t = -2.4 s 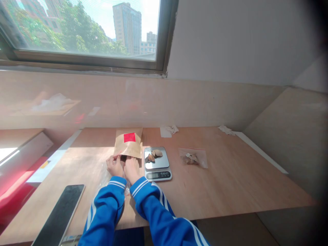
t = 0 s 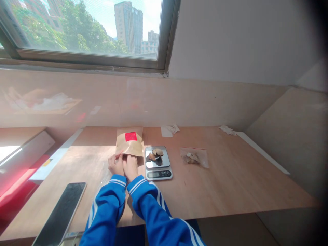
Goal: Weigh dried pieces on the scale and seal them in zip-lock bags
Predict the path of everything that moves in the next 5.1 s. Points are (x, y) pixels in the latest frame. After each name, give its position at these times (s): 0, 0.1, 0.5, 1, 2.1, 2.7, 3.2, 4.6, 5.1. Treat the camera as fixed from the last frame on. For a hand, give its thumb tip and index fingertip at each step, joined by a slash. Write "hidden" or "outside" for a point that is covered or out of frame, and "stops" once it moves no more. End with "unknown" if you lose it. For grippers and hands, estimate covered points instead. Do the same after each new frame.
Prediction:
small brown dried peel piece: hidden hidden (140, 169) (164, 159) (164, 159) (164, 159) (164, 159) (164, 159) (165, 162)
curled dark brown dried peel piece: hidden hidden hidden hidden hidden hidden hidden (145, 168) (160, 170)
right hand: (125, 159)/(127, 155) (127, 159)/(127, 156) (142, 172)/(143, 163) (166, 158)/(167, 155) (183, 173)/(179, 173) (131, 167)/(130, 156) (130, 160)/(130, 155) (142, 170)/(142, 170) (170, 158)/(163, 161)

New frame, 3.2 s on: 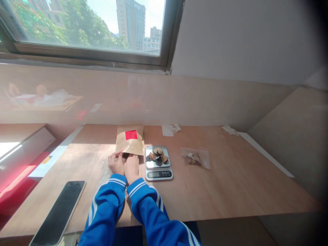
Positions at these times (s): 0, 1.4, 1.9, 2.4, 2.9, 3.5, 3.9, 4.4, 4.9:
large black dried peel piece: (159, 162) (159, 162) (159, 161) (168, 162) (163, 161) stops
small brown dried peel piece: (165, 159) (165, 159) (165, 161) (174, 157) (180, 161) (180, 161) (180, 161) (178, 162) (177, 159)
curled dark brown dried peel piece: hidden (145, 168) (160, 170) (175, 172) (189, 174) hidden hidden hidden hidden
right hand: (130, 159)/(130, 154) (142, 170)/(142, 169) (171, 158)/(164, 161) (172, 161)/(171, 159) (162, 161)/(161, 160) (184, 169)/(181, 161) (183, 171)/(183, 162) (178, 167)/(178, 158) (181, 161)/(181, 159)

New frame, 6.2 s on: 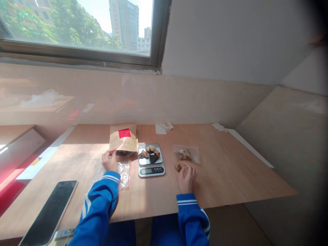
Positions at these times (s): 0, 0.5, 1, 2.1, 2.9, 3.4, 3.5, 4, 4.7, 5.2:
small brown dried peel piece: (157, 154) (158, 154) (166, 153) stops
curled dark brown dried peel piece: (178, 166) (178, 167) (178, 166) (156, 153) stops
right hand: (185, 169)/(183, 164) (163, 163)/(157, 154) (176, 167)/(177, 160) (176, 170)/(171, 167) (160, 170)/(153, 167) (124, 157)/(123, 153) (123, 158)/(122, 153) (120, 151)/(121, 147) (124, 155)/(122, 152) (149, 164)/(145, 157)

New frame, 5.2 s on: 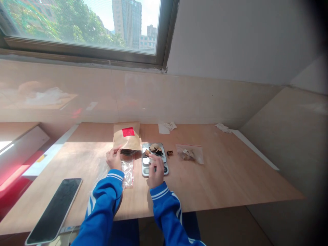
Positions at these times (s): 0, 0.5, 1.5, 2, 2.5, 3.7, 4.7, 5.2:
curled dark brown dried peel piece: (159, 152) (164, 151) (172, 157) (169, 159) (169, 159) hidden (171, 158) (175, 165)
pale dried peel piece: (147, 161) (169, 152) (175, 157) (177, 158) (175, 162) (162, 151) stops
right hand: (153, 163)/(150, 156) (168, 153)/(167, 147) (175, 159)/(179, 153) (175, 159)/(177, 155) (174, 162)/(175, 156) (164, 153)/(164, 150) (171, 156)/(168, 152) (176, 162)/(172, 157)

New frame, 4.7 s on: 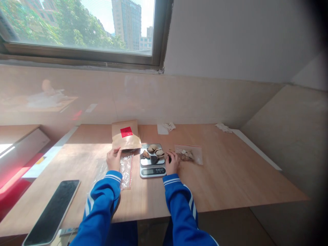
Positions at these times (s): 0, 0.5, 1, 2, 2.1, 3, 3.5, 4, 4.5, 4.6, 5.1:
large black dried peel piece: (154, 160) (154, 160) (154, 160) (154, 160) (154, 160) (154, 160) (154, 160) (152, 161) (161, 164) (172, 164) (188, 168)
curled dark brown dried peel piece: (170, 159) (174, 166) (177, 167) (179, 176) (179, 179) (176, 183) (177, 181) (173, 177) (169, 173) (178, 174) (183, 178)
left hand: (121, 150)/(120, 148) (119, 153)/(120, 148) (120, 151)/(125, 146) (121, 181)/(124, 172) (121, 183)/(124, 173) (123, 177)/(125, 171) (123, 176)/(125, 170) stops
right hand: (169, 157)/(166, 153) (174, 163)/(170, 158) (176, 165)/(174, 160) (177, 174)/(176, 168) (178, 176)/(177, 171) (179, 178)/(176, 174) (182, 175)/(176, 174) (150, 165)/(151, 157) (166, 171)/(163, 167) (174, 170)/(173, 166) (188, 173)/(183, 171)

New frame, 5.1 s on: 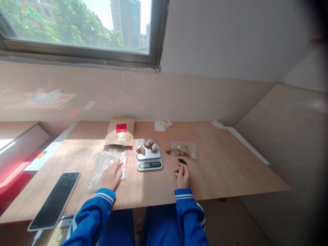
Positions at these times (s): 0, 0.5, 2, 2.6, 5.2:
curled dark brown dried peel piece: (177, 171) (178, 172) (153, 153) (153, 153) (128, 166)
clear zip-lock bag: (112, 165) (112, 165) (111, 165) (114, 171) (124, 167)
left hand: (120, 170)/(122, 162) (120, 169)/(123, 163) (121, 168)/(122, 165) (121, 174)/(123, 170) (114, 162)/(117, 161)
right hand: (182, 166)/(177, 165) (184, 166)/(179, 166) (168, 171)/(162, 171) (149, 172)/(147, 168) (142, 156)/(139, 151)

